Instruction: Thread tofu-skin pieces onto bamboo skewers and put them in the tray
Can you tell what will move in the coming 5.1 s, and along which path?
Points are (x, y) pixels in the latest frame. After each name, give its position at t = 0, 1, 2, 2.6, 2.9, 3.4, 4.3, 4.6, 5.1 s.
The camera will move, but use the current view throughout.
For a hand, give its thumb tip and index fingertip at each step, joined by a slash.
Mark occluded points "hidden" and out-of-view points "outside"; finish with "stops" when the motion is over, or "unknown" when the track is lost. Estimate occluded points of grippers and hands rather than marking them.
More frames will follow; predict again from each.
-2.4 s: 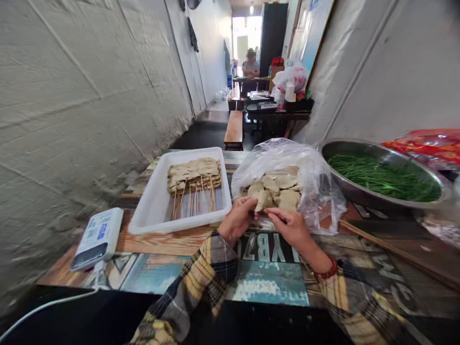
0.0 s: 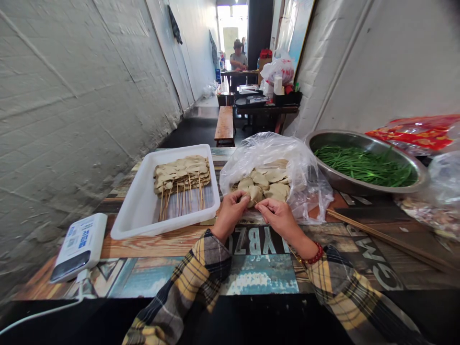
bamboo skewer: (275, 228) (268, 232) (271, 231) (272, 230) (274, 227) (291, 222) (285, 222) (286, 222) (284, 226)
beige tofu-skin piece: (254, 194) (244, 191) (252, 193) (254, 192) (258, 192) (273, 196) (269, 187) (269, 188) (263, 192)
left hand: (251, 196)/(250, 204) (247, 191)/(246, 193) (252, 193)/(249, 196) (252, 191)/(249, 195) (258, 193)/(254, 196) (247, 195)/(247, 192) (242, 204)/(245, 199) (245, 202)/(248, 205) (249, 192)/(244, 187)
right hand: (258, 206)/(256, 212) (253, 207)/(252, 214) (255, 206)/(254, 214) (256, 204)/(252, 211) (258, 202)/(255, 209) (279, 188)/(274, 194) (273, 191)/(270, 200) (273, 192)/(270, 199) (269, 200)/(264, 205)

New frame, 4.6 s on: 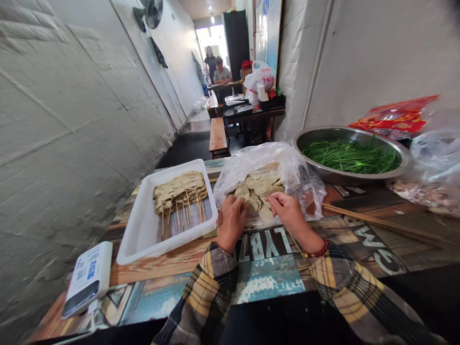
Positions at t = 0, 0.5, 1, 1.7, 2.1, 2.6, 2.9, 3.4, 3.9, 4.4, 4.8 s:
bamboo skewer: (283, 223) (282, 228) (286, 235) (286, 239) stops
beige tofu-skin piece: (263, 193) (258, 198) (258, 211) stops
left hand: (243, 210)/(246, 212) (245, 200)/(240, 196) (243, 201)/(241, 199) (242, 200)/(239, 198) (244, 202)/(241, 196) (246, 204)/(244, 201) (250, 205)/(246, 201) (242, 200)/(239, 202) stops
right hand: (267, 197)/(265, 203) (264, 204)/(261, 210) (265, 218)/(263, 223) stops

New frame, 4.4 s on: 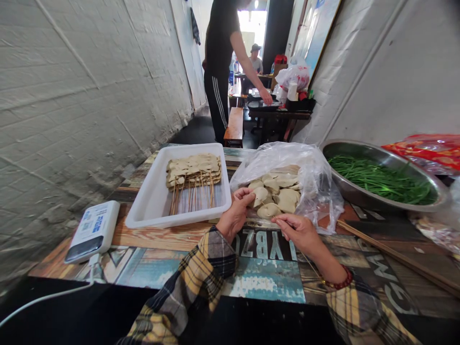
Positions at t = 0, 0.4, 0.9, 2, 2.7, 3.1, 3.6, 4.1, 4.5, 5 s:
left hand: (259, 194)/(254, 194) (260, 194)/(256, 195) (259, 194)/(256, 195) (261, 195)/(258, 197) (262, 195)/(257, 199) (265, 197)/(258, 202) (265, 198)/(264, 194) (260, 193)/(256, 192) (261, 193)/(260, 194) (266, 197)/(264, 198)

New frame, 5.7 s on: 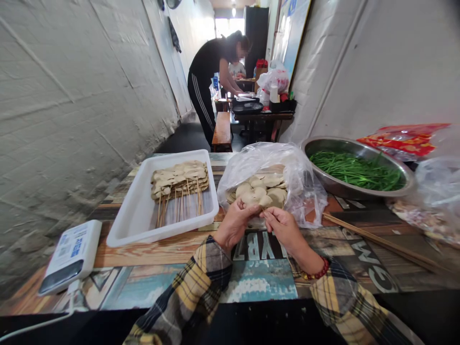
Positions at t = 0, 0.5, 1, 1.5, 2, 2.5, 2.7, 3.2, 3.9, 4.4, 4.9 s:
bamboo skewer: (277, 240) (273, 238) (274, 237) (273, 240) (275, 238) (300, 232) (298, 233) (293, 233) (292, 233) (289, 235) (285, 248)
beige tofu-skin piece: (263, 201) (261, 202) (259, 205) (257, 207) (260, 207) (279, 199) (278, 199) (275, 199) (274, 198) (267, 203) (263, 219)
beige tofu-skin piece: (252, 199) (250, 199) (252, 198) (251, 201) (254, 201) (284, 188) (282, 188) (276, 188) (274, 188) (265, 196) (256, 212)
beige tofu-skin piece: hidden hidden hidden hidden hidden hidden hidden hidden (255, 203) (247, 196) (243, 195)
left hand: (261, 205)/(259, 197) (260, 203)/(257, 199) (251, 195)/(251, 194) (251, 197)/(250, 198) (256, 200)/(253, 195) (246, 196)/(244, 193) (247, 205)/(247, 201) (242, 206)/(244, 204) (249, 210)/(249, 209) (249, 197)/(246, 193) (247, 196)/(242, 191)
right hand: (263, 212)/(259, 218) (261, 216)/(260, 225) (260, 215)/(259, 223) (258, 218)/(257, 226) (261, 215)/(258, 221) (291, 199)/(285, 204) (289, 199)/(283, 205) (283, 202)/(277, 208) (279, 203)/(274, 209) (273, 209)/(269, 216) (269, 226)/(266, 234)

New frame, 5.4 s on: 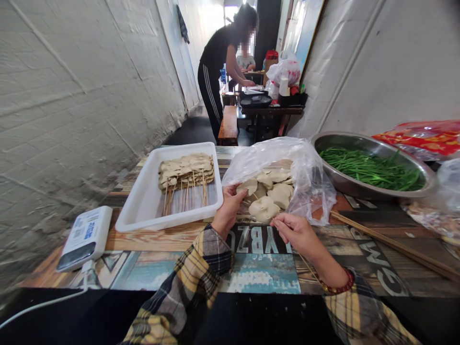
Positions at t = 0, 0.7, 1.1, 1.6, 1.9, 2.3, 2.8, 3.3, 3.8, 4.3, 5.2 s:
beige tofu-skin piece: (247, 188) (249, 190) (249, 192) (254, 192) (252, 192) (252, 192) (252, 192) (253, 193) (255, 192) (255, 193) (254, 189)
left hand: (250, 189)/(247, 183) (250, 190)/(247, 184) (253, 195)/(251, 191) (256, 197)/(252, 191) (256, 195)/(250, 187) (251, 191)/(248, 193) (250, 191)/(248, 194) (251, 191)/(247, 197) (252, 192)/(250, 195) (252, 192)/(251, 196) (253, 190)/(255, 191)

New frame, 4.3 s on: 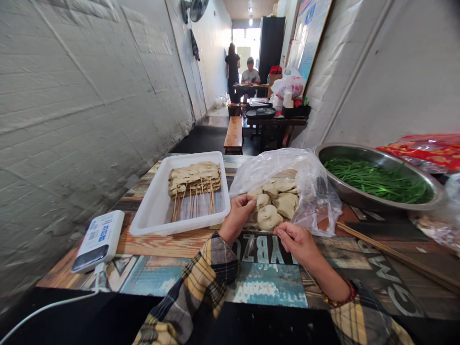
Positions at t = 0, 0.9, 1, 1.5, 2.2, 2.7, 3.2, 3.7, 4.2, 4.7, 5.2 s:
bamboo skewer: (293, 252) (291, 248) (290, 248) (289, 251) (288, 251) (287, 250) (281, 242) (277, 241) stops
beige tofu-skin piece: (271, 221) (269, 219) (268, 219) (265, 216) (265, 216) (265, 215) (269, 205) (267, 204) (268, 203) stops
beige tofu-skin piece: (267, 215) (265, 211) (265, 211) (262, 209) (261, 209) (261, 209) (264, 200) (263, 199) (263, 197) stops
beige tofu-skin piece: (262, 201) (261, 198) (259, 199) (256, 199) (256, 198) (257, 199) (254, 199) (254, 198) (257, 195) (254, 195) (253, 195)
left hand: (259, 200)/(258, 204) (260, 198)/(262, 199) (263, 202)/(262, 199) (258, 197)/(256, 197) (256, 196)/(255, 199) (260, 198)/(258, 202) (265, 201)/(268, 199) (267, 201)/(267, 200) (273, 208)/(269, 204) (267, 202)/(264, 199) (268, 204)/(265, 200)
right hand: (277, 229)/(274, 237) (275, 224)/(273, 233) (274, 224)/(272, 233) (274, 228)/(271, 235) (275, 228)/(273, 237) (274, 227)/(272, 235) (271, 220)/(267, 227) (268, 218)/(264, 227) (271, 215)/(266, 222) (269, 218)/(265, 226) (269, 219)/(265, 227)

